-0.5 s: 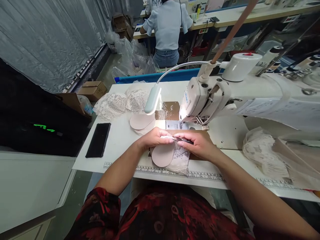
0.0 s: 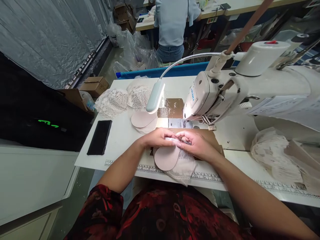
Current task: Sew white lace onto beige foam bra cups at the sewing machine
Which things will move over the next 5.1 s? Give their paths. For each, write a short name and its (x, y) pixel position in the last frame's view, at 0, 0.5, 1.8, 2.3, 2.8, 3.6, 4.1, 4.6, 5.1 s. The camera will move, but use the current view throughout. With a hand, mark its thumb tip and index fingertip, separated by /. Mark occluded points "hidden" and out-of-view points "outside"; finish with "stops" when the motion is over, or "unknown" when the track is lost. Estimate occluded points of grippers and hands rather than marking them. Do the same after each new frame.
beige foam bra cup with white lace: (174, 161) (179, 163) (181, 158) (182, 160) (183, 157) (178, 146) (176, 148) (171, 141) (171, 139)
small dark metal thread snips: (183, 141) (187, 140) (184, 132) (188, 137) (194, 136) (189, 137) (190, 136) (190, 137) (190, 139)
left hand: (176, 145)/(180, 143) (171, 143)/(179, 131) (182, 136)/(176, 140) (184, 140)/(170, 142) (181, 136)/(179, 135) (175, 121)/(179, 121) (183, 137)/(185, 130) (179, 132)/(184, 128) (183, 138)/(186, 132)
right hand: (177, 142)/(176, 139) (178, 142)/(180, 140) (187, 136)/(183, 134) (184, 138)/(181, 139) (186, 137)/(193, 143) (193, 139)/(185, 134) (191, 137)/(186, 135) (193, 138)/(188, 138) (191, 138)/(185, 135)

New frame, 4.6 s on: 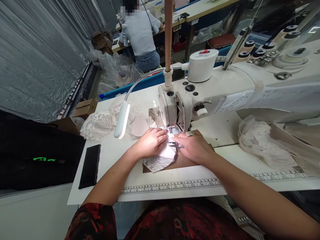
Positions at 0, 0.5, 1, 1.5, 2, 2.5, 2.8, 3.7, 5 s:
beige foam bra cup with white lace: (160, 153) (161, 151) (160, 148) (161, 144) (161, 141) (160, 136) (157, 135) (169, 154) (170, 158)
beige foam bra cup with white lace: (139, 126) (139, 126) (139, 126) (139, 126) (139, 126) (139, 126) (139, 126) (139, 138) (129, 150)
small dark metal thread snips: (177, 145) (178, 146) (178, 148) (177, 144) (178, 146) (176, 145) (175, 143) (170, 165) (170, 141)
left hand: (165, 142)/(170, 136) (170, 148)/(172, 139) (166, 144)/(172, 140) (166, 143)/(171, 138) (166, 145)/(171, 140) (164, 140)/(170, 133) (165, 140)/(166, 131) (142, 136)/(142, 127) (165, 148)/(163, 146)
right hand: (180, 144)/(176, 145) (178, 144)/(174, 143) (181, 147)/(173, 144) (181, 143)/(174, 138) (180, 145)/(173, 142) (180, 144)/(173, 140) (180, 144)/(171, 141) (174, 166)/(169, 166) (172, 143)/(167, 141)

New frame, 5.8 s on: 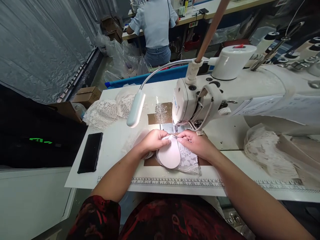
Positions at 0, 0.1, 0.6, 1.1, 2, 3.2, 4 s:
beige foam bra cup with white lace: (176, 155) (176, 155) (176, 155) (175, 157) (177, 160) (175, 163) (171, 162)
small dark metal thread snips: (175, 135) (175, 135) (174, 136) (177, 139) (185, 142) (185, 138) (180, 139)
left hand: (174, 142)/(166, 144) (173, 142)/(166, 144) (173, 143)/(167, 146) (173, 144)/(166, 147) (172, 145)/(168, 145) (174, 147)/(170, 148) (174, 147)/(174, 148)
right hand: (179, 139)/(178, 140) (178, 138)/(177, 140) (177, 139)/(175, 140) (179, 140)/(177, 142) (185, 144)/(190, 148) (181, 138)/(187, 143) (182, 141)/(176, 140)

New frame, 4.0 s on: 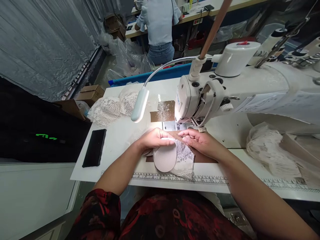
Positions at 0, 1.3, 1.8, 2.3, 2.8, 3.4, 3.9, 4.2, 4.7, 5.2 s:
beige foam bra cup with white lace: (173, 157) (175, 161) (181, 166) (192, 170) stops
beige foam bra cup with white lace: (139, 137) (144, 142) (148, 145) (160, 148) (160, 159) (161, 164) (162, 163) (166, 162) (162, 158) (161, 157)
small dark metal thread snips: (182, 136) (186, 144) (174, 162) (182, 140) (183, 138) (181, 143) (177, 137) (182, 141) (179, 140) (175, 136)
left hand: (176, 143)/(176, 145) (159, 130)/(159, 127) (155, 131)/(152, 133) (164, 132)/(160, 131) (177, 148)/(173, 146) (174, 147)/(175, 148) (176, 145)/(175, 148) (161, 151)/(164, 143) (170, 145)/(171, 136) (172, 142)/(170, 144)
right hand: (184, 138)/(178, 137) (180, 146)/(187, 150) (178, 162)/(166, 162) (175, 143)/(178, 146) (175, 142)/(175, 143) (176, 145)/(173, 143) (175, 140)/(173, 137) (176, 144)/(177, 148) (173, 143)/(176, 147) (179, 138)/(174, 135)

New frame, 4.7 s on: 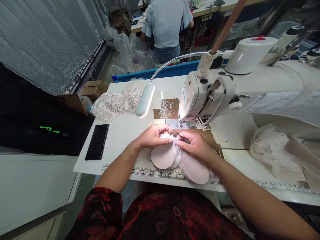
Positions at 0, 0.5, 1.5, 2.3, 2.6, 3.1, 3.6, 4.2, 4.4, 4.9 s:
beige foam bra cup with white lace: (195, 169) (195, 169) (195, 169) (195, 169) (195, 169) (195, 169) (195, 169) (189, 172) (168, 173) (126, 100)
beige foam bra cup with white lace: (164, 155) (163, 153) (164, 158) (167, 157) (167, 159) (167, 159) (167, 160) (160, 169) (145, 167) (99, 105)
small dark metal thread snips: (182, 137) (178, 133) (176, 138) (177, 136) (182, 139) (181, 141) (183, 133) (199, 153) (172, 153) (192, 150)
left hand: (173, 142)/(173, 134) (174, 140)/(172, 142) (178, 146)/(167, 147) (174, 141)/(174, 141) (177, 144)/(175, 143) (176, 145)/(174, 145) (176, 145)/(173, 145) (163, 157)/(163, 157) (147, 156)/(146, 157) (113, 106)/(112, 97)
right hand: (176, 141)/(178, 144) (182, 136)/(176, 133) (175, 140)/(175, 141) (180, 140)/(176, 138) (177, 141)/(174, 141) (177, 142)/(176, 143) (183, 134)/(182, 135) (193, 154)/(193, 155) (172, 153)/(171, 153) (137, 114)/(130, 113)

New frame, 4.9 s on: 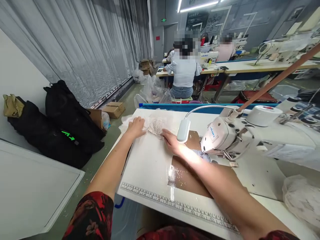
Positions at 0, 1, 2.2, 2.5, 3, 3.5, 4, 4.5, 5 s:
small dark metal thread snips: (221, 182) (254, 182) stops
left hand: (144, 128)/(145, 121) (204, 161)/(202, 158) (203, 158)/(203, 159) (204, 158)/(203, 159) (204, 157)/(202, 161) (203, 157)/(201, 162) (203, 157)/(203, 161) (202, 158)/(204, 160) (200, 159)/(205, 159)
right hand: (166, 139)/(159, 137) (209, 158)/(202, 153) (221, 170)/(224, 174) (226, 174)/(230, 177) (212, 162)/(209, 161) (207, 156)/(204, 157) (209, 158)/(206, 159) (208, 158)/(206, 165) (209, 159)/(204, 162)

